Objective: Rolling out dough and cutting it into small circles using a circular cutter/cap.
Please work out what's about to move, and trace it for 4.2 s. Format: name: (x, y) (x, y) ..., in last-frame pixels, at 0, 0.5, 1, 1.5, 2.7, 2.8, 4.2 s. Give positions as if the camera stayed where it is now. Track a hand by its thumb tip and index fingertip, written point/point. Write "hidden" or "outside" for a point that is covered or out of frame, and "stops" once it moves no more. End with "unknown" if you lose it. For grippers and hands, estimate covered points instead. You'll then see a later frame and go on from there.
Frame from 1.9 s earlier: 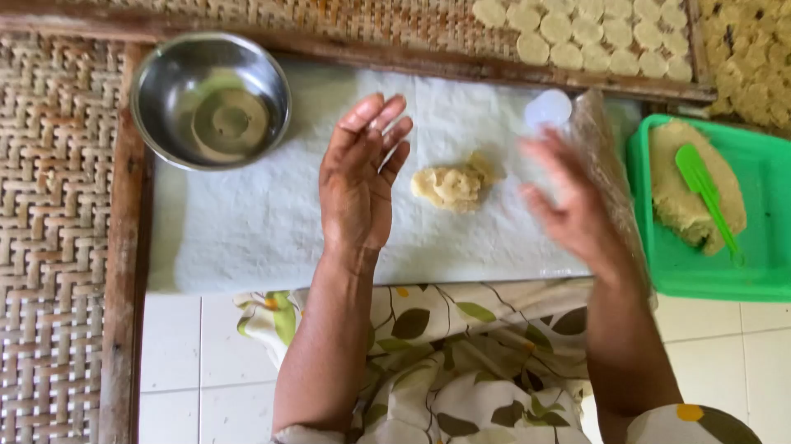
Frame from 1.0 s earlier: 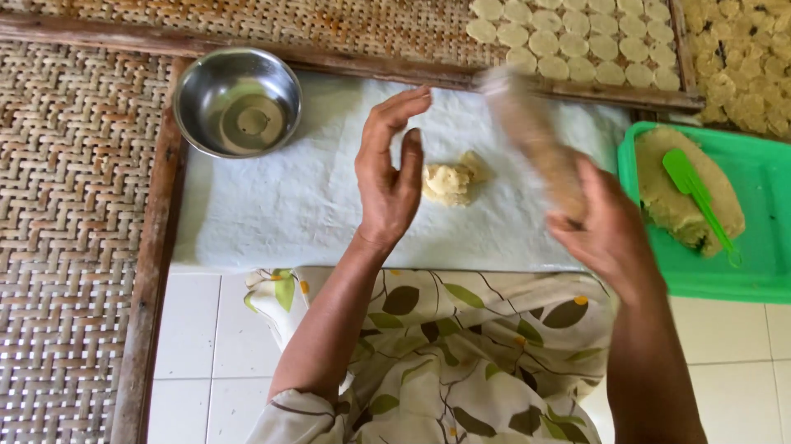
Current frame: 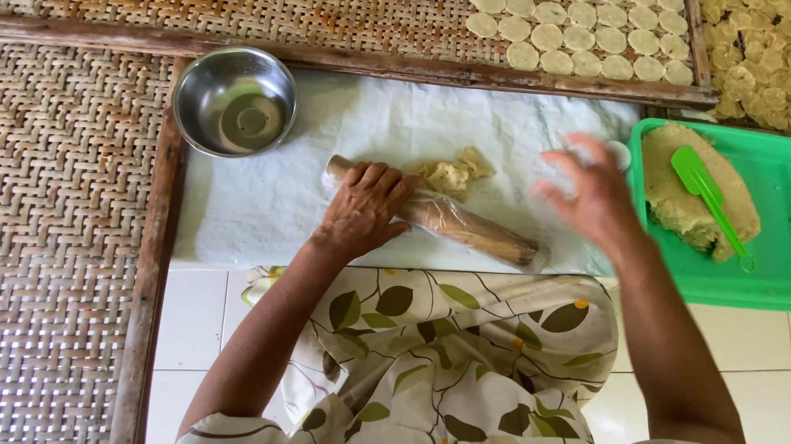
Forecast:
plastic-wrapped wooden rolling pin: (435, 213) (454, 164) (449, 158) (452, 167) (449, 181) (450, 187) (452, 167)
left hand: (405, 230)/(412, 179) (441, 165)/(416, 130) (426, 135)/(410, 117) (426, 144)/(412, 104) (428, 201)/(407, 149) (417, 206)/(410, 151) (428, 161)/(411, 123)
right hand: (542, 186)/(547, 158) (473, 188)/(472, 142) (474, 140)/(469, 119) (477, 142)/(474, 116) (463, 190)/(479, 139) (464, 196)/(477, 144) (474, 158)/(475, 129)

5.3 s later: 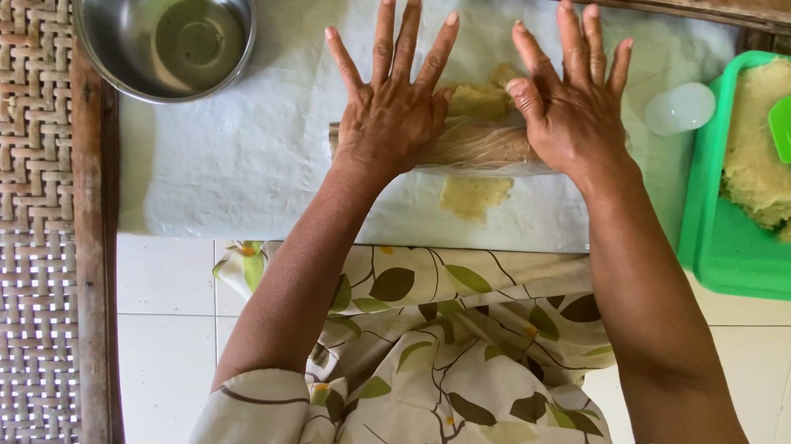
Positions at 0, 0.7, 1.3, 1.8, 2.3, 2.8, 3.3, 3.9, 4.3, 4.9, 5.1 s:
plastic-wrapped wooden rolling pin: (476, 146) (469, 174) (468, 182) (481, 107) (474, 120) (483, 139) (470, 153) (469, 189) (470, 201) (468, 230) (467, 232)
left hand: (447, 91)/(449, 18) (435, 157)/(417, 101) (412, 201)/(410, 135) (435, 124)/(446, 34) (454, 114)/(416, 62) (464, 66)/outside (435, 107)/(422, 41) (428, 172)/(402, 122) (413, 221)/(409, 162) (384, 231)/(419, 181) (443, 263)/(427, 181)
right hand: (515, 86)/(522, 28) (504, 148)/(517, 101) (640, 124)/(658, 80) (540, 98)/(549, 75) (538, 102)/(528, 70) (526, 92)/(523, 43) (512, 112)/(513, 58) (510, 168)/(518, 121) (498, 223)/(520, 167) (514, 261)/(512, 212) (494, 257)/(513, 196)

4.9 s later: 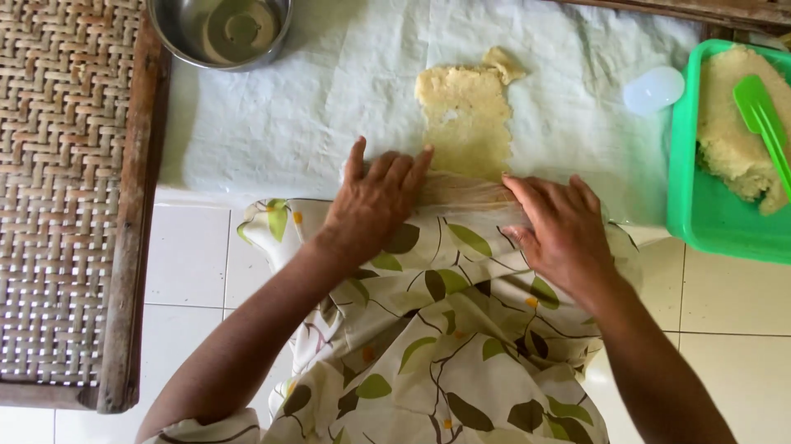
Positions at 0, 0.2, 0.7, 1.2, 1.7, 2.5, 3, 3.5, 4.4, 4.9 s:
plastic-wrapped wooden rolling pin: (470, 194) (469, 192) (481, 129) (476, 154) (470, 157) (462, 53) (452, 66) (445, 110) (475, 131) (474, 146)
left hand: (391, 198)/(424, 145) (446, 223)/(431, 145) (457, 60)/outside (441, 122)/(417, 72) (435, 172)/(412, 111) (384, 106)/(357, 9) (380, 118)/(351, 24) (383, 142)/(365, 60) (435, 62)/(428, 3) (429, 110)/(417, 58)
right hand: (513, 224)/(510, 174) (493, 212)/(511, 159) (527, 71)/(520, 32) (509, 120)/(508, 78) (498, 165)/(520, 106) (486, 207)/(481, 191) (501, 162)/(493, 154) (534, 150)/(513, 133) (517, 40)/(527, 32) (499, 92)/(498, 50)

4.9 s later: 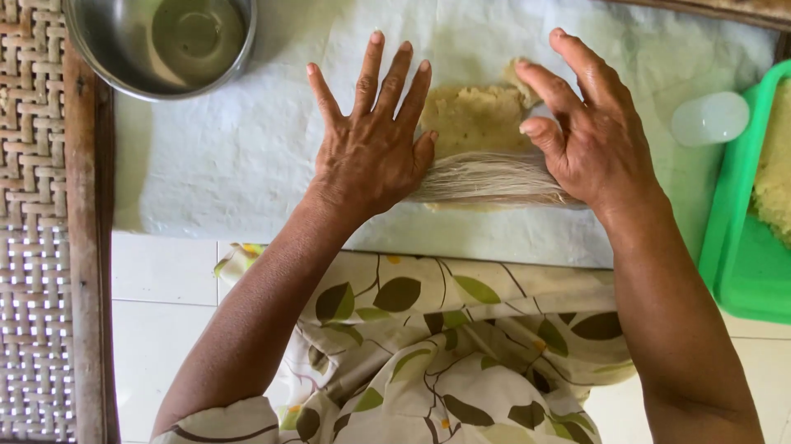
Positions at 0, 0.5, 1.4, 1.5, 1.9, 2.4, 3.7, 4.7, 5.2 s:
plastic-wrapped wooden rolling pin: (486, 180) (479, 212) (500, 131) (497, 139) (483, 183) (478, 200) (475, 215) (468, 227) (474, 212)
small piece of pale yellow dough: (476, 131) (476, 131) (476, 131) (476, 131) (476, 131) (476, 131) (476, 125) (441, 151) (463, 165)
left hand: (435, 132)/(421, 67) (442, 222)/(417, 146) (442, 7)/outside unknown
right hand: (521, 127)/(521, 67) (511, 211)/(510, 135) (561, 62)/outside (565, 80)/outside (519, 162)/(526, 102) (523, 217)/(544, 152) (541, 82)/(537, 63) (481, 144)/(460, 144) (489, 208)/(496, 170)

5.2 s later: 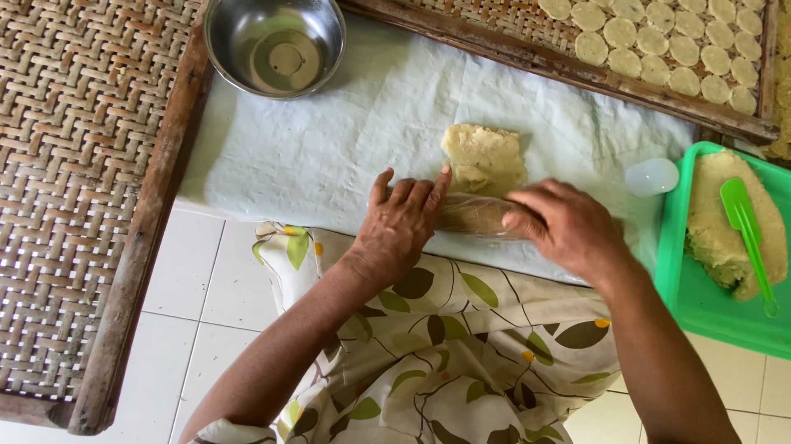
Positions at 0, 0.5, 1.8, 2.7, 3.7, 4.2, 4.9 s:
plastic-wrapped wooden rolling pin: (492, 217) (495, 137) (505, 186) (502, 193) (498, 205) (498, 224) (515, 192)
left hand: (426, 219)/(445, 168) (461, 99)/(433, 62) (442, 202)/(447, 150) (470, 140)/(472, 87) (457, 181)/(443, 141) (458, 225)/(447, 169) (479, 141)/(477, 88)
right hand: (508, 210)/(511, 185) (519, 118)/(512, 91) (526, 222)/(550, 175) (546, 157)/(536, 120) (528, 185)/(531, 156) (518, 227)/(544, 185) (548, 150)/(535, 112)

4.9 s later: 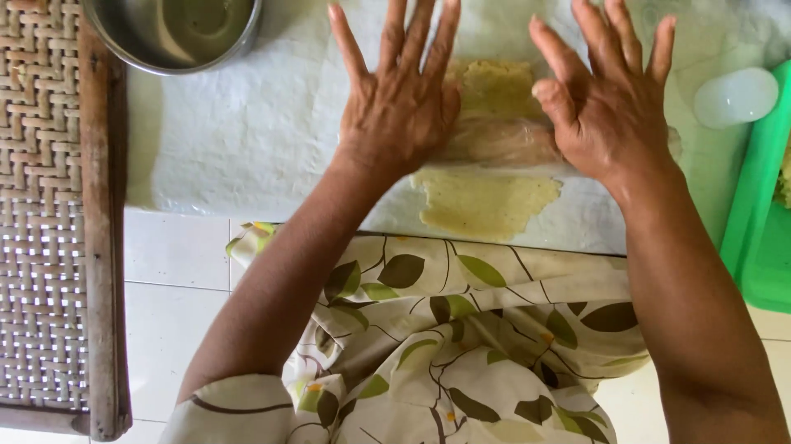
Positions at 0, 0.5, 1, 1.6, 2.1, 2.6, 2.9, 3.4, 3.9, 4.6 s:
plastic-wrapped wooden rolling pin: (507, 142) (506, 163) (494, 175) (516, 54) (502, 71) (490, 83) (490, 174) (498, 157) (494, 161) (481, 174)
small piece of pale yellow dough: (488, 185) (488, 185) (488, 185) (475, 143) (472, 140) (475, 140) (478, 100) stops
left hand: (456, 76)/outside (462, 144)/(442, 82) (449, 194)/(437, 128) (423, 106)/(396, 7) (416, 123)/(383, 30) (411, 132)/(379, 40) (423, 181)/(421, 103) (467, 98)/(452, 27) (448, 120)/(428, 69) (422, 200)/(431, 121)
right hand: (543, 85)/(534, 19) (531, 147)/(539, 83) (520, 200)/(549, 121) (491, 212)/(498, 194) (508, 176)/(504, 169) (533, 170)/(506, 155) (582, 179)/(564, 154) (552, 98)/(551, 70) (538, 114)/(535, 63) (518, 193)/(516, 133)

